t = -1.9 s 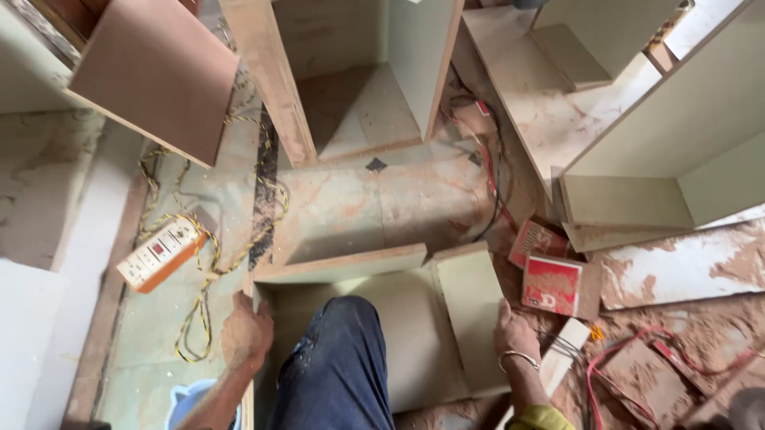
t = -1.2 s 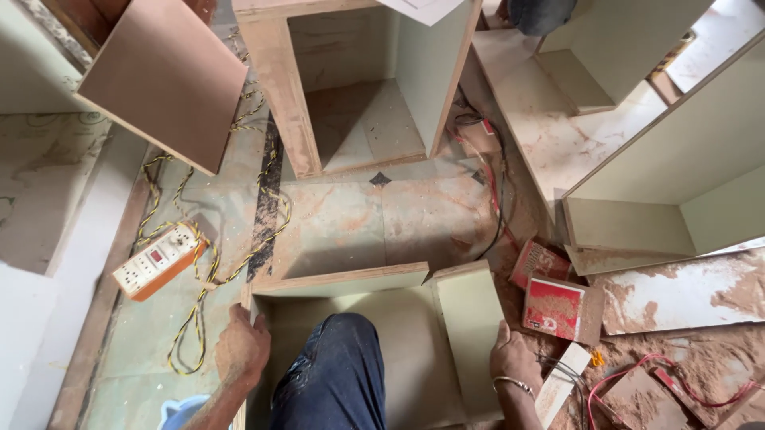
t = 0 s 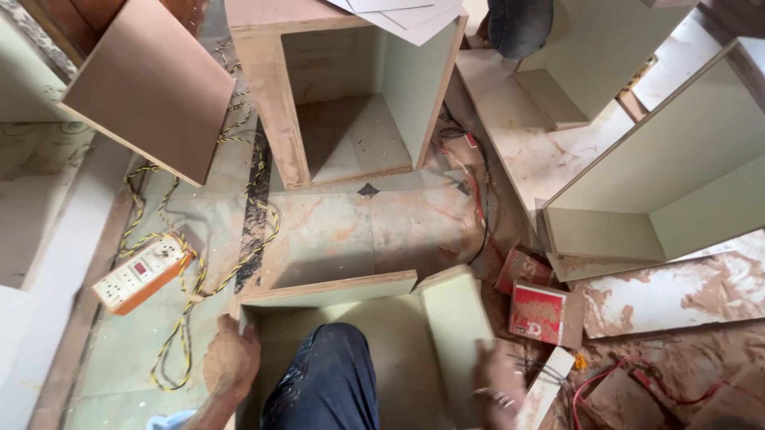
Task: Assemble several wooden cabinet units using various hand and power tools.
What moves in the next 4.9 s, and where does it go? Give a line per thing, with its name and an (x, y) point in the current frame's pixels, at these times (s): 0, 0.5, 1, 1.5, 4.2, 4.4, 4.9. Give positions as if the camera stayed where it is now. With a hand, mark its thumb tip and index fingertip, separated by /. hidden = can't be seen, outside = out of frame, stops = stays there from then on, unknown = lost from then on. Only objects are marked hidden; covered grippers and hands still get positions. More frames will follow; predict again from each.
cream plywood drawer box: (353, 346) (344, 347) (333, 343) (331, 338) stops
narrow cream side panel: (459, 343) (449, 348) (569, 330) (573, 389) (585, 394) stops
wooden-handled hammer: hidden hidden hidden hidden outside (464, 426) outside
left hand: (250, 329)/(231, 326) (253, 325)/(234, 321) (253, 292)/(235, 282) (293, 333)/(281, 304) (234, 339)/(213, 327) stops
right hand: (481, 346)/(491, 348) (462, 363)/(484, 373) (613, 332)/(613, 360) (583, 410)/(601, 401) outside outside outside

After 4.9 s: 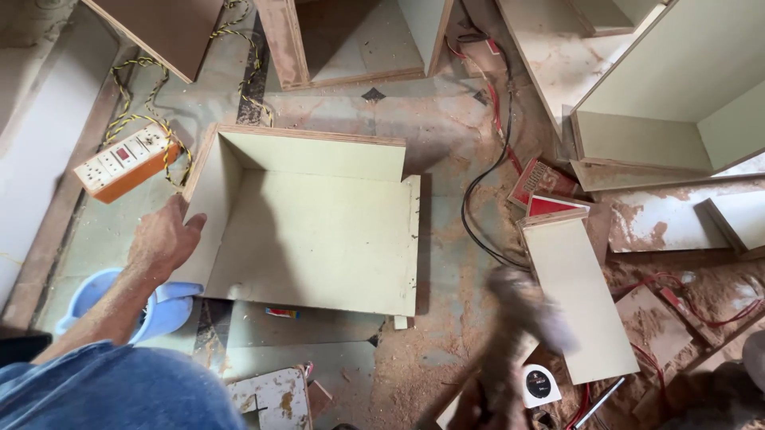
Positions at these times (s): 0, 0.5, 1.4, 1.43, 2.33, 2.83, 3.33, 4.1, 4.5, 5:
cream plywood drawer box: (311, 225) (311, 226) (307, 225) (307, 224) (306, 223) (309, 223) (310, 226) (306, 223) (308, 231) (484, 179)
wooden-handled hammer: (512, 328) (496, 300) (444, 206) (445, 208) (454, 149) (454, 114) (447, 124) (480, 296) (489, 344) (489, 344)
left hand: (203, 218)/(184, 207) (203, 217)/(184, 206) (201, 217)/(183, 205) (200, 217)/(182, 205) (201, 213)/(181, 202) (201, 211)/(182, 202) (204, 210)/(187, 198) (202, 209)/(180, 203) (193, 216)/(175, 208) (362, 276)/(364, 266)

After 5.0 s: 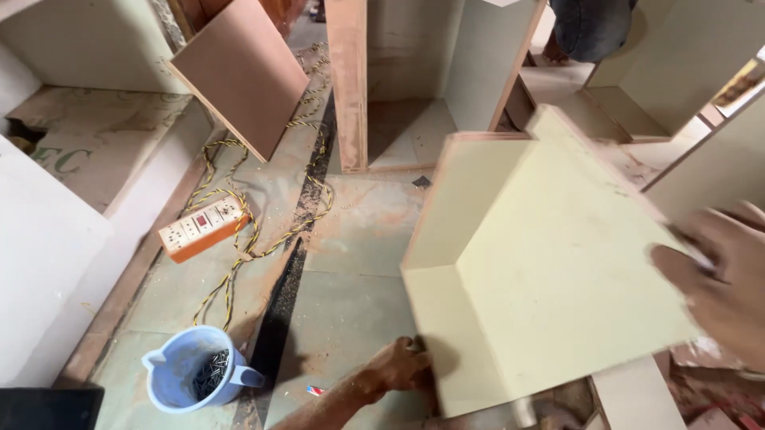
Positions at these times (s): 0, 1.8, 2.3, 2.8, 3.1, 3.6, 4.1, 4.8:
cream plywood drawer box: (544, 269) (452, 290) (452, 290) (452, 290) (452, 290) (452, 290) (452, 290) (468, 268)
yellow and black pincers: hidden hidden hidden hidden (579, 411) (552, 407) (528, 374) (525, 350)
left hand: (422, 357)/(421, 347) outside/(349, 412) outside outside (441, 379)/(444, 369) (397, 384)/(426, 332) (387, 379)/(430, 337) (435, 363)/(461, 318)

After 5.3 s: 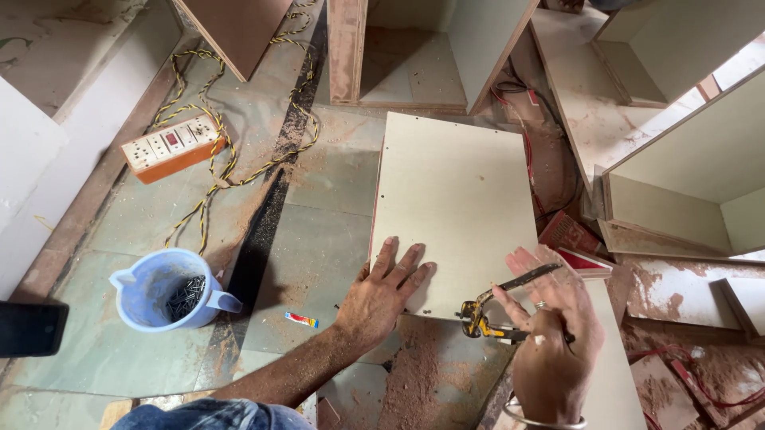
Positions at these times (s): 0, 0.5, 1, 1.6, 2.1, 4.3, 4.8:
cream plywood drawer box: (454, 215) (454, 215) (448, 201) (452, 214) (452, 214) (448, 210) (408, 177)
narrow cream side panel: (607, 358) (607, 358) (607, 358) (607, 358) (607, 358) (607, 358) outside
yellow and black pincers: (500, 311) (478, 296) (471, 262) (455, 296) (433, 284) hidden hidden
left hand: (390, 298)/(430, 264) (391, 295)/(427, 261) (391, 292)/(412, 258) (382, 296)/(409, 261) (382, 295)/(404, 260) (356, 269)/(397, 234) (349, 233)/(367, 202)
right hand: (545, 313)/(532, 261) (513, 251)/(499, 259) (496, 203)/(484, 203) (483, 294)/(480, 234) (453, 241)/(438, 252) unknown

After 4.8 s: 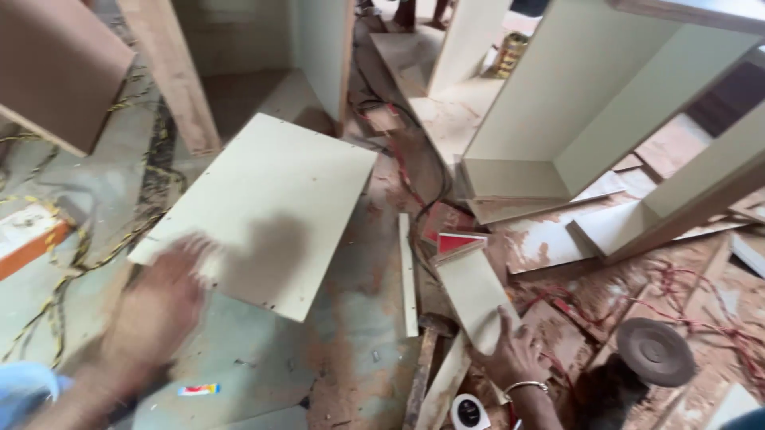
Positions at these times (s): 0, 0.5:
narrow cream side panel: (480, 305) (354, 373)
right hand: (464, 353)/(505, 304) (379, 403)/(400, 379)

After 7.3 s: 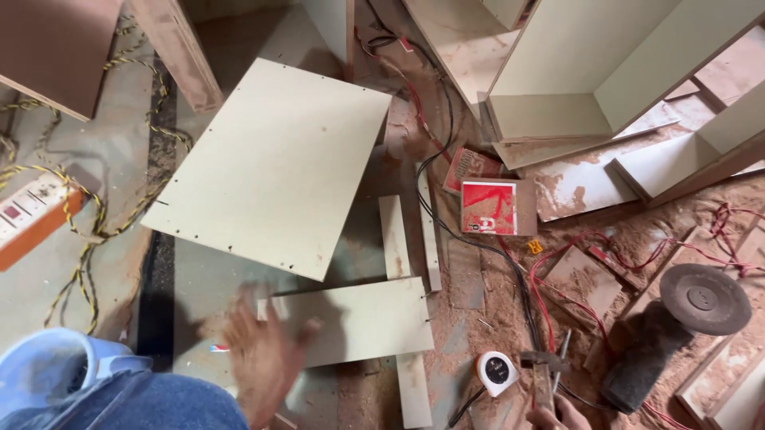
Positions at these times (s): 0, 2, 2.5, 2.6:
left hand: (304, 315)/(239, 288) (352, 361)/(373, 309) (359, 367)/(377, 304) (359, 369)/(375, 308)

